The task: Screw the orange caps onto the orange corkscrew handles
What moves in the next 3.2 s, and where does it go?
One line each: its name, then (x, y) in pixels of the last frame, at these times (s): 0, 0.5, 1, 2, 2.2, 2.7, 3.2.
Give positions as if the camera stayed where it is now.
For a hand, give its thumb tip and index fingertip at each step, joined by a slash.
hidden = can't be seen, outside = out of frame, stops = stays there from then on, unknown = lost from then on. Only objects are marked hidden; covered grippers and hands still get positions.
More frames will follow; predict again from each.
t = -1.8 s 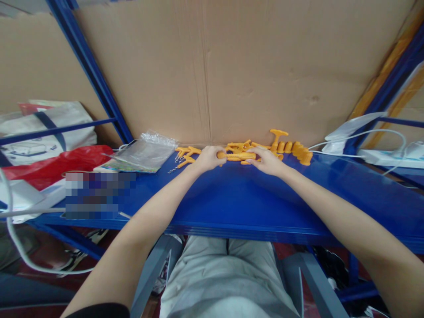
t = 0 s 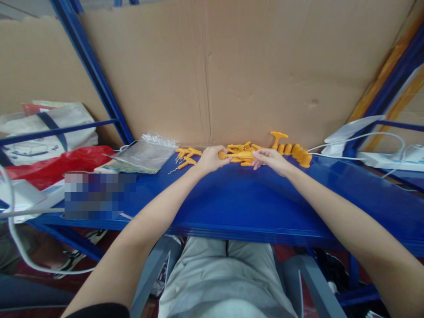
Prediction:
orange T-handle corkscrew: (224, 155) (224, 154) (223, 156) (232, 139) (230, 141) (225, 146) (226, 147)
orange corkscrew cap: (246, 155) (247, 154) (247, 156) (249, 139) (242, 142) hidden hidden
left hand: (229, 159)/(225, 155) (229, 158)/(225, 155) (229, 158)/(226, 154) (209, 154)/(211, 145) (203, 160)/(206, 155) (201, 162)/(205, 161) (202, 164)/(206, 160)
right hand: (249, 153)/(252, 159) (248, 158)/(250, 152) (248, 147)/(252, 161) (243, 144)/(244, 137) (239, 149)/(235, 144) (228, 152)/(224, 151) (228, 156)/(224, 153)

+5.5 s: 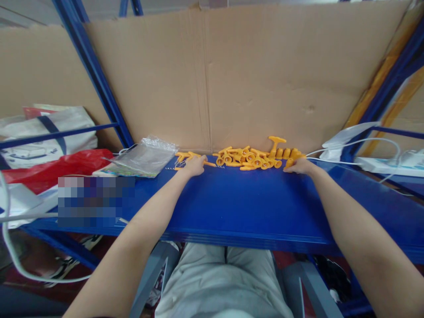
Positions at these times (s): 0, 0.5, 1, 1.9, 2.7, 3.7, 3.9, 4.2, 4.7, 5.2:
orange T-handle corkscrew: (207, 163) (211, 158) (211, 158) (217, 158) (221, 160) stops
orange corkscrew cap: (290, 163) (289, 162) (292, 164) (254, 158) (249, 160) stops
left hand: (200, 165)/(205, 161) (207, 161)/(211, 156) (207, 161)/(211, 157) (215, 161)/(218, 156) (221, 164)/(224, 158) (226, 161)/(224, 157) stops
right hand: (284, 169)/(289, 168) (284, 170)/(290, 170) (285, 169)/(290, 169) (252, 163)/(249, 155) (246, 165)/(244, 157) (246, 159)/(247, 157) (245, 161)/(248, 157) (246, 149)/(250, 163) (248, 159)/(245, 155) (248, 147)/(250, 166)

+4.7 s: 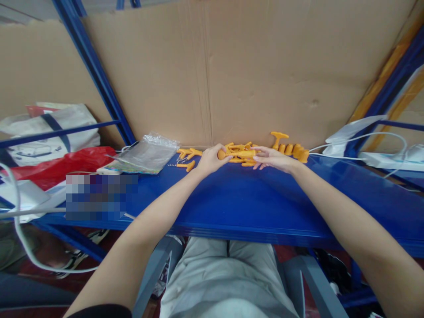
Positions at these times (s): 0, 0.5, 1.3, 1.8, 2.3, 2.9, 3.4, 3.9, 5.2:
orange T-handle corkscrew: (223, 154) (223, 154) (223, 154) (224, 155) (223, 154) (224, 154) (239, 133) (220, 139) hidden
orange corkscrew cap: (248, 154) (249, 154) (247, 154) (249, 155) (247, 155) (246, 154) (257, 135) hidden hidden
left hand: (229, 156)/(224, 153) (230, 156)/(225, 152) (230, 156)/(225, 152) (231, 156)/(226, 152) (230, 157)/(225, 152) (229, 156)/(225, 152) (203, 159)/(208, 152) (193, 168)/(200, 161) (196, 167)/(204, 162)
right hand: (250, 155)/(247, 151) (250, 143)/(252, 162) (246, 150)/(254, 162) (248, 144)/(249, 158) (248, 145)/(245, 158) (246, 151)/(246, 154) (251, 136)/(257, 136) (222, 147)/(223, 143) (233, 152)/(234, 148)

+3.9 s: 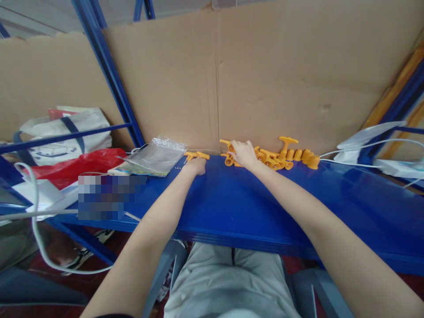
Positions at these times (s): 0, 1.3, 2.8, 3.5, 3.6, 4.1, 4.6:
orange corkscrew cap: hidden (314, 162) (314, 159) (273, 155) (266, 156) stops
left hand: (200, 171)/(206, 164) (202, 170)/(210, 165) (222, 158)/(224, 148) (221, 155)/(223, 141) (224, 156)/(225, 142) (228, 160)/(229, 146) (229, 157)/(229, 144)
right hand: (229, 151)/(229, 147) (240, 156)/(241, 152) (307, 162)/(308, 156) (272, 161)/(268, 151) (267, 162)/(261, 152) (264, 164)/(256, 154) (264, 162)/(257, 151)

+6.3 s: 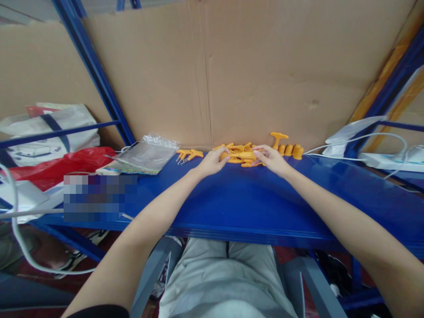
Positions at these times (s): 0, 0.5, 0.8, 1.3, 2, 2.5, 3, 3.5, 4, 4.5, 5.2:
orange T-handle corkscrew: (225, 155) (225, 156) (224, 156) (224, 156) (225, 156) (226, 155) (230, 141) (220, 146) (220, 146) (220, 146) hidden
orange corkscrew cap: (248, 155) (248, 156) (248, 155) (247, 156) (247, 156) (251, 154) (245, 143) hidden hidden hidden hidden
orange T-handle corkscrew: (196, 154) (196, 154) (196, 154) (196, 154) (196, 154) (196, 154) (196, 154) (197, 155) (201, 165) stops
left hand: (228, 157)/(229, 156) (230, 158)/(229, 157) (232, 158)/(228, 156) (233, 158)/(227, 156) (233, 158)/(229, 155) (227, 152)/(227, 140) (195, 163)/(197, 159) (198, 160)/(200, 162) (202, 164)/(204, 167) stops
right hand: (249, 152)/(251, 152) (250, 159)/(251, 157) (250, 147)/(253, 162) (250, 155)/(252, 157) (248, 149)/(250, 157) (251, 147)/(254, 152) (237, 145)/(240, 140) (221, 153)/(220, 148) (221, 157)/(222, 150) (219, 158)/(221, 150) (302, 149)/(299, 145)

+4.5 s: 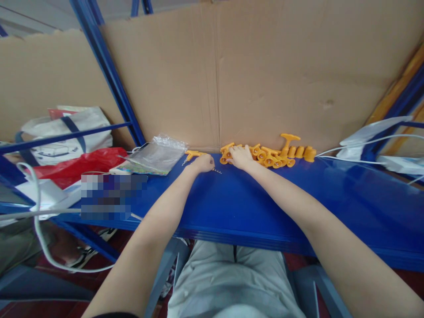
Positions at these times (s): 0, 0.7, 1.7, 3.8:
orange corkscrew cap: (309, 154) (309, 154) (307, 158) (304, 161)
left hand: (211, 165)/(213, 168) (210, 166)/(212, 169) (210, 165)/(212, 169) (202, 168)/(206, 167)
right hand: (227, 159)/(229, 152) (314, 151)/(311, 147) (307, 153)/(313, 149) (297, 165)/(302, 164)

